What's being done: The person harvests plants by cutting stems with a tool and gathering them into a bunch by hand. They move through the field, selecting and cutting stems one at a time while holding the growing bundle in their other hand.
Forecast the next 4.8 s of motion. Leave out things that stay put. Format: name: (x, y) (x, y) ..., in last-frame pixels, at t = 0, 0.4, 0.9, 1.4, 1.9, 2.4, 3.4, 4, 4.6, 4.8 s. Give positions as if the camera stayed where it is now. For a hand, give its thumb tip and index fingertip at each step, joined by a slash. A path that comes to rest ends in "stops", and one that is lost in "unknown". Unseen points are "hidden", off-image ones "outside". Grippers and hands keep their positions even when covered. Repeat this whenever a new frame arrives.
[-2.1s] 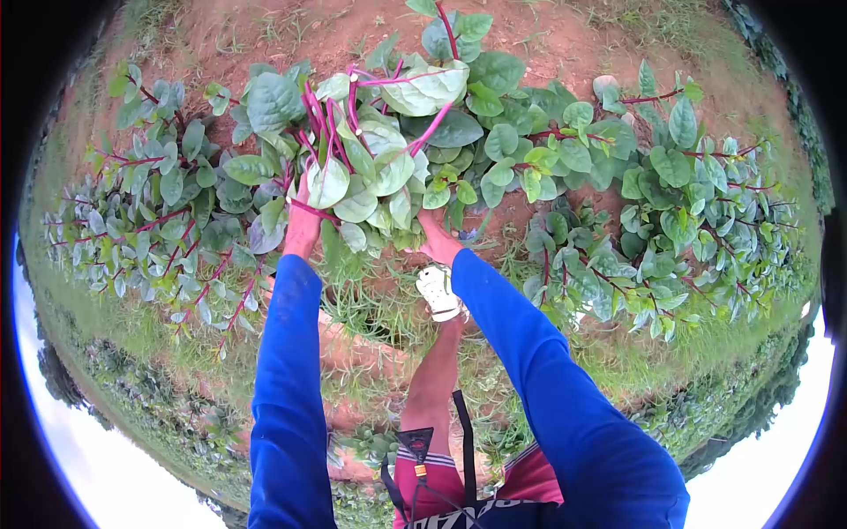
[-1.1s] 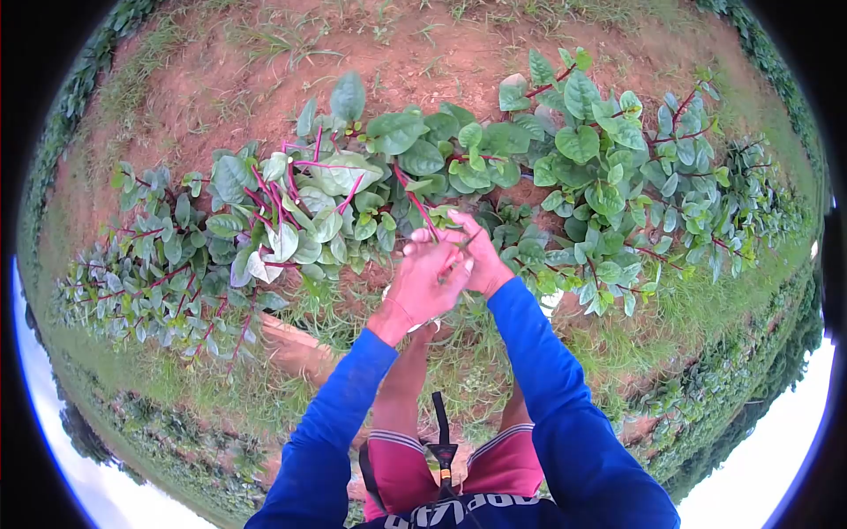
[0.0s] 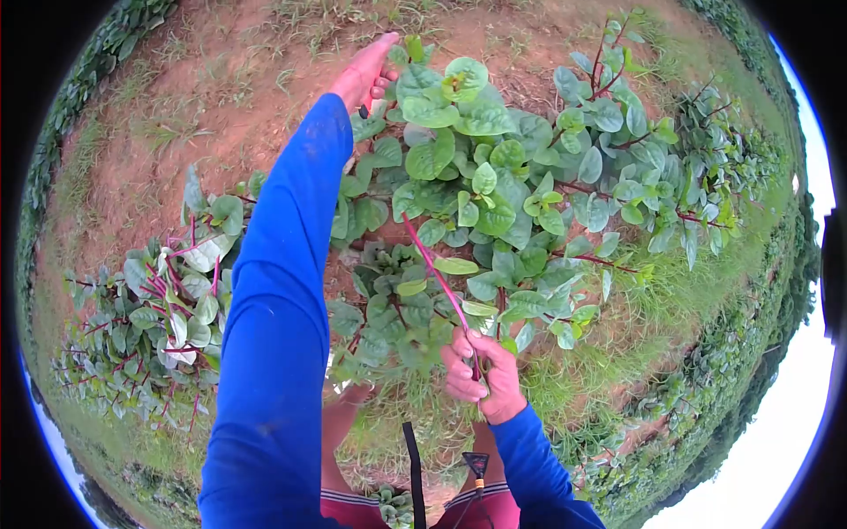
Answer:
red-handled knife: (361, 112) hidden hidden hidden hidden (575, 335) hidden hidden (577, 350) (561, 384)
bunch of red-stemmed spinach shoots: (445, 288) (436, 237) (445, 303) (469, 329) (547, 351) (569, 404) (568, 337) (564, 342) (548, 324) (546, 334)
left hand: (394, 35)/(392, 53) (410, 275)/(414, 265) (415, 348)/(410, 339) (395, 268)/(376, 268) (314, 308)/(298, 309) (577, 343)/(571, 323) (531, 341)/(521, 341) (515, 341)/(504, 336) (582, 357)/(567, 344) (564, 385)/(554, 371)
right hand: (471, 325)/(466, 348) (454, 270)/(434, 281) (456, 336)/(443, 345) (488, 345)/(472, 364) (559, 388)/(542, 399) (577, 425)/(572, 439) (575, 337)/(560, 339) (574, 355)/(568, 361) (562, 333)/(545, 332) (552, 342)/(542, 346)

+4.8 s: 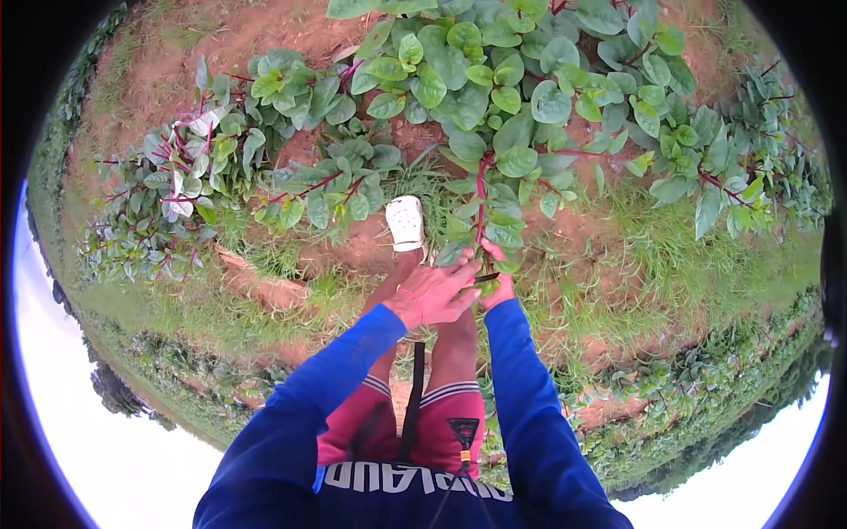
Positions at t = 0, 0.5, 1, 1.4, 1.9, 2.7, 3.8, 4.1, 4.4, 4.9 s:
red-handled knife: (474, 282) (492, 187) (511, 47) outside hidden hidden hidden hidden outside outside
bunch of red-stemmed spinach shoots: (484, 227) (497, 231) (575, 289) (631, 185) (596, 152) (693, 188) (690, 133) (688, 141) (729, 160) (744, 171)
left hand: (475, 284)/(471, 264) (492, 171)/(481, 162) (543, 24)/(525, 40) (668, 12)/(654, 17) (630, 140)/(612, 134) outside (684, 64)/(665, 54) (647, 56)/(626, 44) outside unknown
right hand: (489, 239)/(477, 239) (498, 243)/(487, 248) (576, 312)/(572, 321) (635, 193)/(625, 198) (599, 159)/(581, 158) (708, 208)/(707, 217) (694, 154)/(685, 151) (693, 166)/(684, 168) (738, 194)/(738, 197) (746, 205)/(752, 205)

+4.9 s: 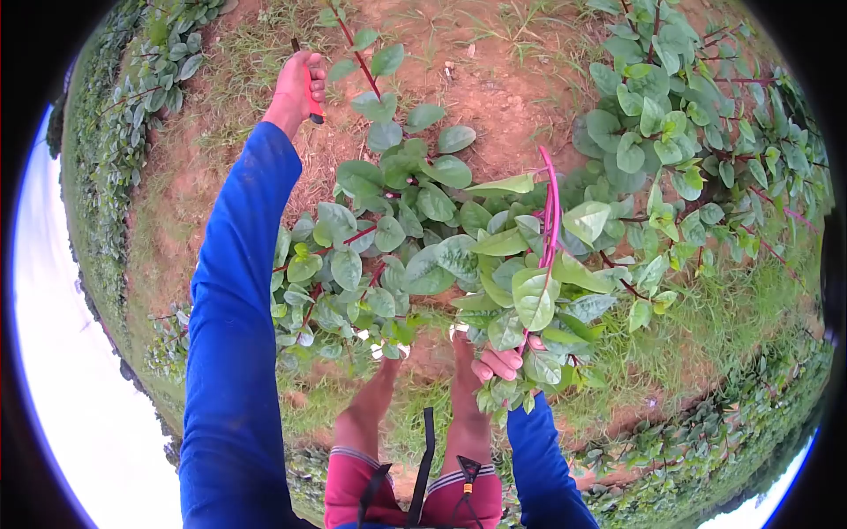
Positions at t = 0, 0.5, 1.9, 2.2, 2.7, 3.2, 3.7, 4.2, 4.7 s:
red-handled knife: (307, 85) (409, 88) hidden hidden (226, 174) (190, 291) (198, 311) (432, 413) (550, 421)
bunch of red-stemmed spinach shoots: (532, 284) (514, 274) (450, 302) (459, 305) (467, 343) (345, 411) (364, 428) (482, 436) (569, 375)
left hand: (313, 49)/(324, 53) (435, 58)/(434, 76) (404, 337)/(398, 330) (355, 278)/(351, 267) (233, 180)/(230, 174) (190, 283)/(196, 285) (189, 292)/(195, 288) (445, 425)/(448, 403) (557, 424)/(547, 400)
right hand: (540, 337)/(538, 342) (518, 319)/(505, 328) (436, 344)/(433, 347) (442, 352)/(447, 352) (474, 391)/(460, 400) (355, 454)/(342, 457) (361, 446)/(353, 441) (486, 431)/(475, 432) (561, 372)/(538, 369)

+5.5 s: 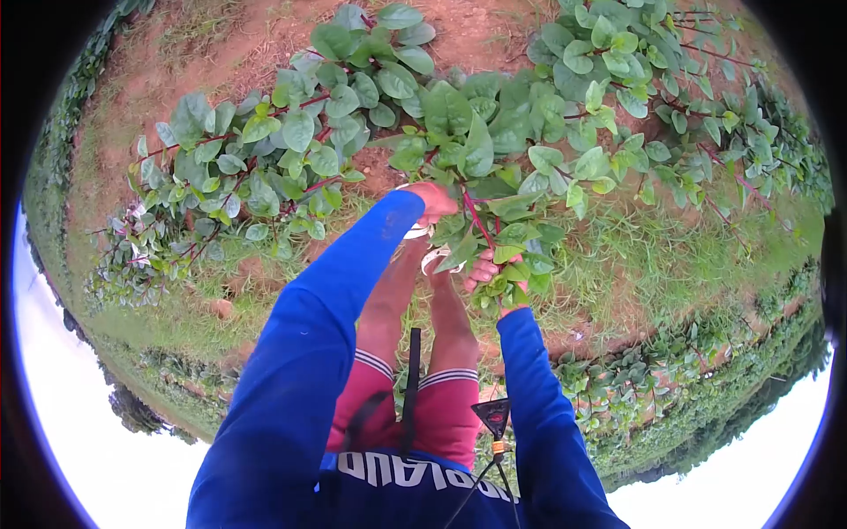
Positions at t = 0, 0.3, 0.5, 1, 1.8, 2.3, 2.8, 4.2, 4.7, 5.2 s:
red-handled knife: hidden hidden hidden (578, 258) (594, 199) (601, 163) (660, 231) outside outside outside
bunch of red-stemmed spinach shoots: (503, 241) (544, 294) (587, 283) (582, 212) (582, 234) (617, 296) (659, 227) (694, 93) (695, 126) (707, 129)
left hand: (451, 200)/(436, 205) (473, 223)/(467, 216) (604, 170)/(582, 153) (581, 255)/(569, 243) (534, 226)/(516, 228) (615, 157)/(603, 156) (666, 226)/(661, 222) (692, 7)/(679, 2) (665, 31)/(650, 27) (657, 51)/(639, 44)
right hand: (512, 249)/(492, 254) (560, 309)/(544, 314) (600, 285)/(588, 283) (586, 212)/(564, 209) (591, 240)/(579, 249) (626, 314)/(614, 320) (661, 233)/(653, 221) (705, 102)/(684, 77) (706, 140)/(697, 117) (727, 157)/(703, 132)

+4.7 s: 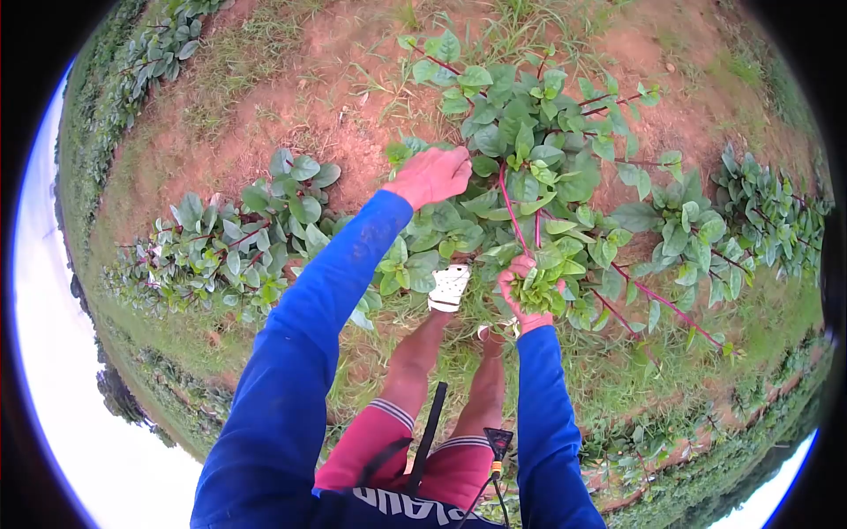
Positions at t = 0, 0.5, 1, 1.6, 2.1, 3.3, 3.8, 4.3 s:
red-handled knife: (419, 109) (391, 101) (367, 96) (523, 228) hidden (448, 230) (500, 142) (547, 65)
bunch of red-stemmed spinach shoots: (540, 258) (554, 260) (587, 287) (556, 216) (553, 223) (509, 217) (531, 240) (539, 293)
left hand: (469, 166)/(461, 163) (505, 175)/(494, 168) (386, 59)/(394, 70) (513, 226)/(516, 214) (524, 148)/(520, 139) (454, 219)/(456, 200) (493, 151)/(485, 144) (556, 76)/(542, 70)
right hand: (564, 269)/(535, 249) (578, 290)/(550, 263) (589, 318)/(583, 320) (558, 218)/(537, 202) (561, 242)/(537, 224) (502, 228)/(484, 219) (534, 262)/(516, 251) (543, 326)/(525, 325)

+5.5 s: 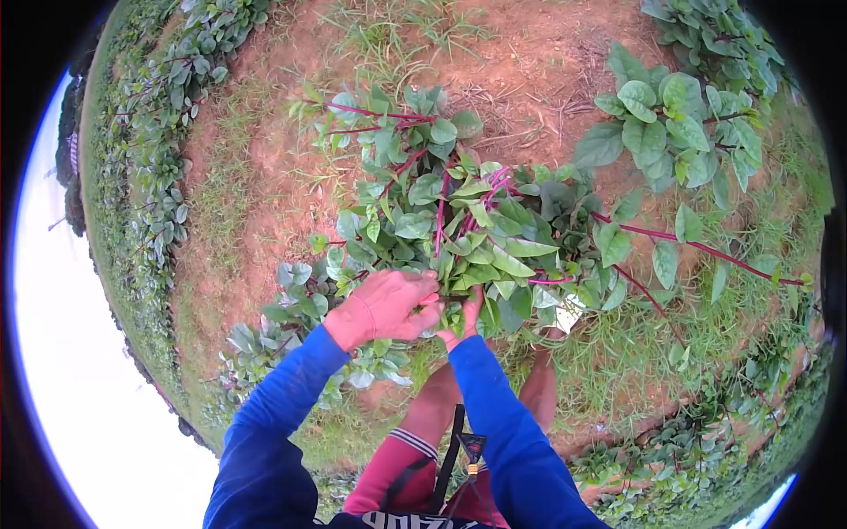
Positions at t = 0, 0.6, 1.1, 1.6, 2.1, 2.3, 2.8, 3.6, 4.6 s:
red-handled knife: (437, 302) hidden hidden (801, 262) (607, 493) (619, 474) (643, 432) (665, 381) (616, 316)
bunch of red-stemmed spinach shoots: (483, 245) (497, 261) (531, 283) (624, 398) (613, 380) (623, 404) (624, 418) (660, 327) (674, 344)
left hand: (435, 299)/(427, 284) (454, 177)/(444, 170) (408, 160)/(400, 151) (799, 270)/(779, 278) (602, 490)/(622, 462) (616, 428)/(617, 410) (523, 283)/(511, 273) (668, 383)/(661, 374) (626, 304)/(620, 315)
right hand: (476, 267)/(447, 257) (502, 278)/(476, 277) (544, 306)/(514, 304) (624, 410)/(612, 408) (619, 397)/(596, 388) (625, 419)/(605, 422) (638, 434)/(615, 439) (660, 344)/(648, 342) (679, 364)/(663, 372)

